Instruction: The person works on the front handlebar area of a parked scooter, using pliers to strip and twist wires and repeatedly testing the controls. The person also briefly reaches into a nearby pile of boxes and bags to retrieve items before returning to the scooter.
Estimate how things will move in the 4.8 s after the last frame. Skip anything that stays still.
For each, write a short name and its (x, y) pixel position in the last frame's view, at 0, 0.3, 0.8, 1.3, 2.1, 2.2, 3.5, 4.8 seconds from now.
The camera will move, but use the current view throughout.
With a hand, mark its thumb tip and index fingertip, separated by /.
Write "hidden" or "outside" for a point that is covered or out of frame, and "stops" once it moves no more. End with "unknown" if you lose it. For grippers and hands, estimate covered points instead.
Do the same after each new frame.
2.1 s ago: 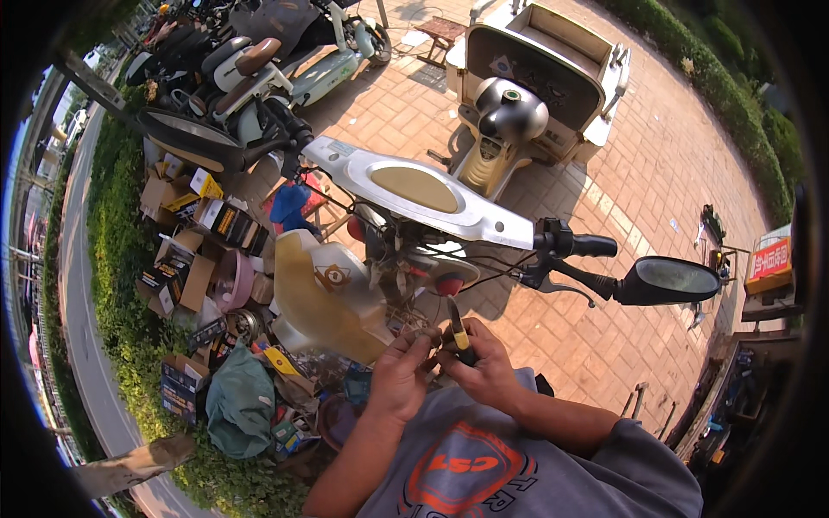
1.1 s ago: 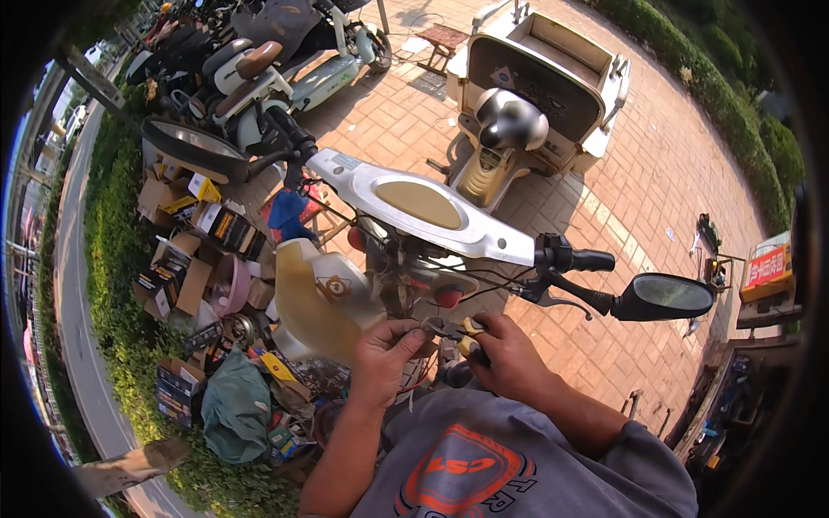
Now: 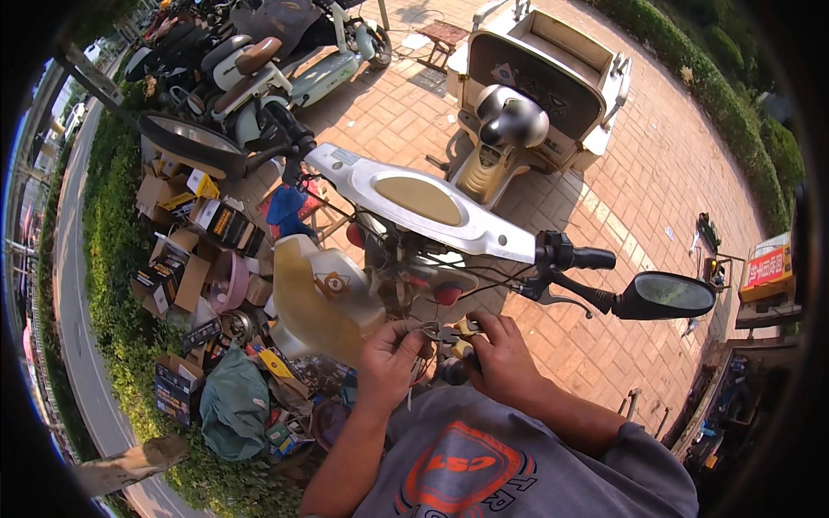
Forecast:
yellow and black pliers: (459, 338) (456, 341) (460, 351) (454, 338) (455, 342) (459, 348) (447, 370) hidden
bundle of colored wires: (422, 356) (421, 359) (421, 359) (422, 353) (427, 357) (424, 358) (407, 347) (411, 353)
thin black cable: (490, 287) (490, 287) (490, 287) (490, 287) (490, 287) (490, 287) (490, 287) (485, 305)
left hand: (419, 331)/(423, 328) (422, 335)/(426, 334) (421, 332)/(424, 334) (414, 329)/(424, 315) (419, 335)/(426, 316) (419, 331)/(419, 319) (375, 318)/(382, 310) (397, 341)/(394, 329)
right hand: (469, 358)/(471, 338) (468, 360)/(470, 342) (462, 377)/(458, 384) (465, 359)/(470, 341) (466, 363)/(471, 349) (459, 373)/(464, 363) (455, 384)/(459, 372) (485, 305)/(488, 297)

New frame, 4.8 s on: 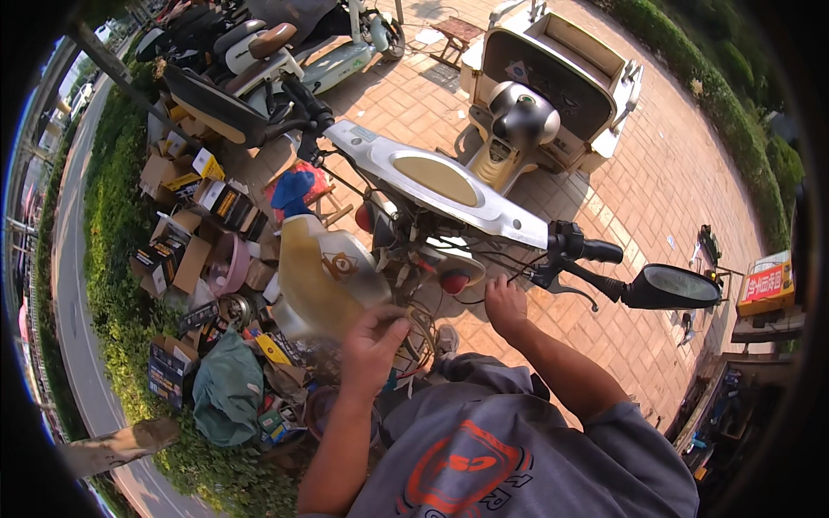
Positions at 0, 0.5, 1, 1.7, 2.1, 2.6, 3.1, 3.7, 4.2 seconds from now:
thin black cable: (490, 295) (504, 329) (509, 294) (510, 290) (517, 290) (527, 289) (527, 286) (525, 283) (526, 278)
left hand: (404, 324)/(401, 312) (417, 323)/(409, 293) (417, 311)/(415, 305) (414, 309)/(415, 301) (411, 309)/(411, 303) (414, 307)/(417, 295) (418, 310)/(419, 305) (410, 329)/(406, 311) (419, 320)/(419, 315)
right hand: (489, 297)/(492, 289) (480, 348)/(477, 339) (428, 322)/(429, 305) (424, 315)/(422, 313) (432, 323)/(431, 314) (437, 308)/(439, 306) (432, 305)/(428, 303) (434, 313)/(429, 306) (453, 307)/(447, 300)

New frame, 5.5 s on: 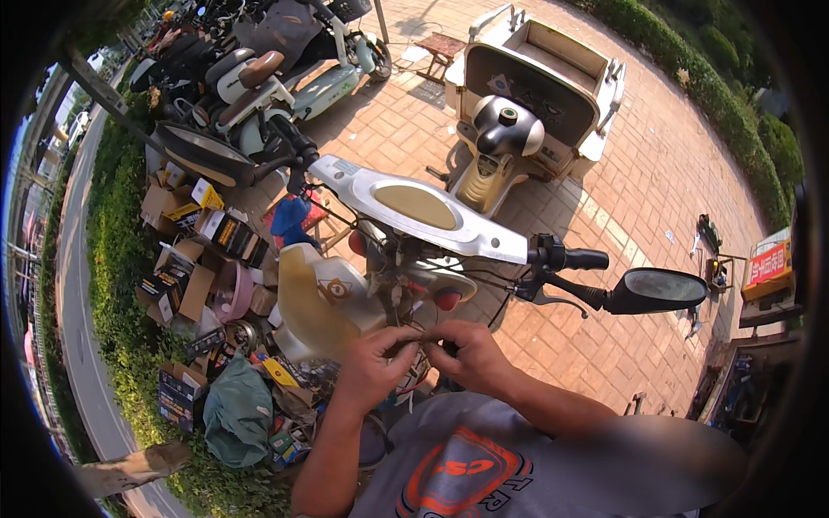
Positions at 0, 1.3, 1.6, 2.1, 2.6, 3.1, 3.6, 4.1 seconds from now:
bundle of colored wires: (417, 356) (413, 342) stops
thin black cable: (497, 311) (504, 327) (503, 333) (492, 323) (484, 320) (489, 315) (494, 315) (486, 317)
left hand: (414, 348)/(416, 335) (418, 372)/(420, 357) (436, 379)/(425, 360) (431, 360)/(430, 358) (425, 361)/(431, 355) (418, 358)/(426, 346) (435, 358)/(439, 357) (439, 360)/(443, 354)
right hand: (429, 349)/(424, 339) (429, 348)/(426, 356) (434, 354)/(428, 358) (437, 358)/(435, 353) (438, 357)/(438, 349) (440, 344)/(438, 344) (457, 367)/(448, 356) (454, 357)/(456, 354)

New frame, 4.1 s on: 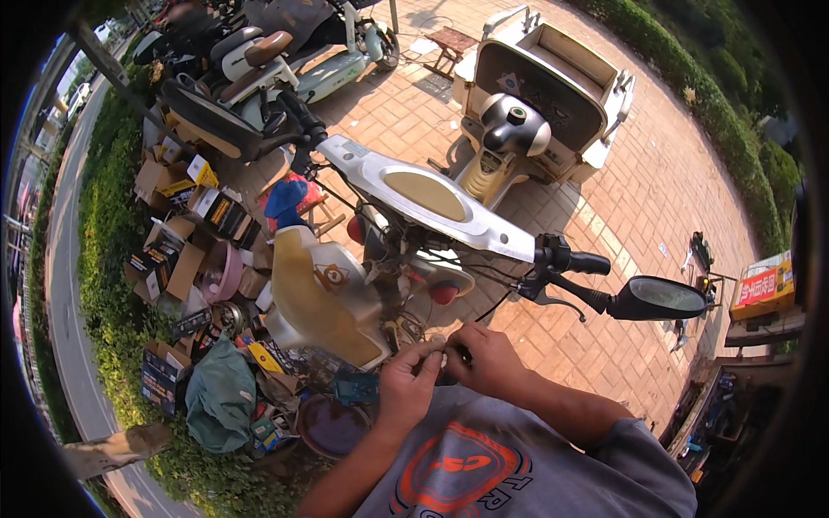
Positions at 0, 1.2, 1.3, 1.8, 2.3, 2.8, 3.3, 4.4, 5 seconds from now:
right hand: (452, 352)/(455, 349) (450, 379)/(448, 367) (448, 380)/(447, 367) (444, 357)/(447, 353) (448, 385)/(442, 371) (447, 361)/(445, 348) (468, 357)/(450, 341) (442, 352)/(444, 354) (450, 355)/(442, 342)

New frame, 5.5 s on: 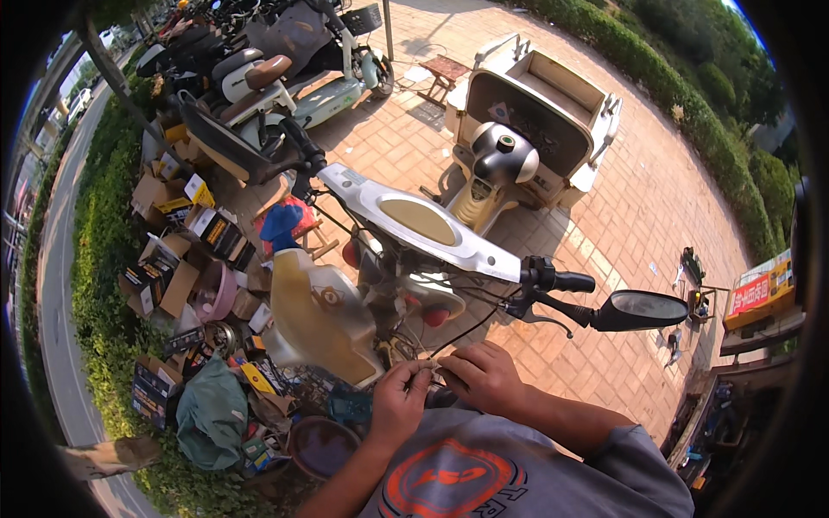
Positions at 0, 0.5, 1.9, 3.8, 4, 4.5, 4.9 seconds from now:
bundle of colored wires: (404, 350) (402, 351) (396, 367) (393, 360) stops
thin black cable: (471, 329) (470, 328) (476, 343) (466, 346) (466, 345) (475, 338) (483, 332)
left hand: (427, 373)/(428, 368) (428, 373)/(429, 367) (435, 377)/(443, 380) (419, 395)/(416, 384) (417, 394)/(415, 385) (399, 385)/(401, 383) (401, 394)/(402, 392)
right hand: (446, 376)/(443, 361) (449, 368)/(441, 356) (457, 398)/(463, 390) (432, 394)/(432, 386) (430, 393)/(429, 389) (421, 378)/(420, 385) (401, 369)/(402, 360)

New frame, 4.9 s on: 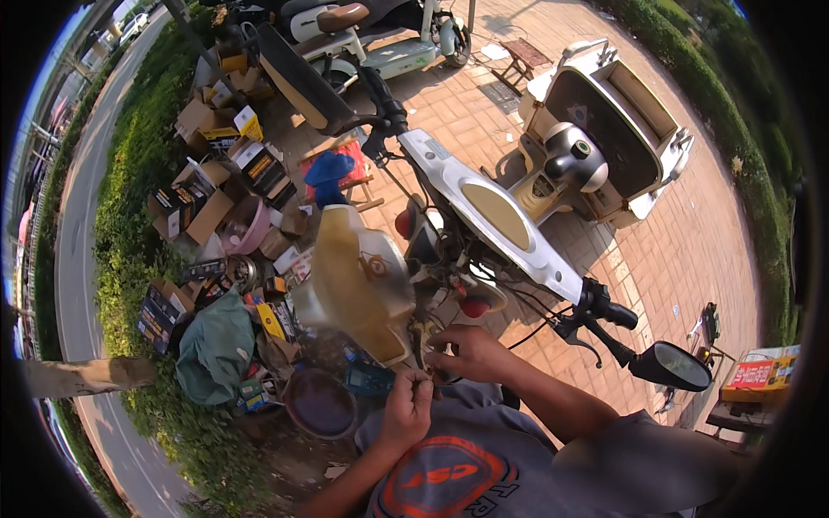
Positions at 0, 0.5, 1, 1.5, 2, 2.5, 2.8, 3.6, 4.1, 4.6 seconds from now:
bundle of colored wires: (425, 347) (434, 340) (440, 343) (439, 343) (434, 344) (425, 333) (424, 337) hidden hidden (421, 327)
thin black cable: (523, 339) (519, 342) (507, 335) (503, 330) (507, 337) (504, 337) (503, 344) hidden hidden (495, 323)
left hand: (427, 383)/(428, 380) (441, 364)/(437, 362) (453, 369)/(449, 363) (453, 374)/(453, 363) (439, 372)/(434, 365) (438, 359)/(434, 357) (439, 367)/(435, 365) (432, 336)/(428, 333) (436, 331)/(431, 329) (428, 341)/(424, 340)
right hand: (433, 357)/(435, 347) (453, 370)/(455, 362) (462, 371)/(460, 366) (464, 373)/(459, 366) (459, 377)/(444, 369) (573, 225)/(572, 211) (501, 191)/(500, 188) (464, 246)/(458, 245) (468, 259)/(460, 255) (529, 218)/(529, 216)

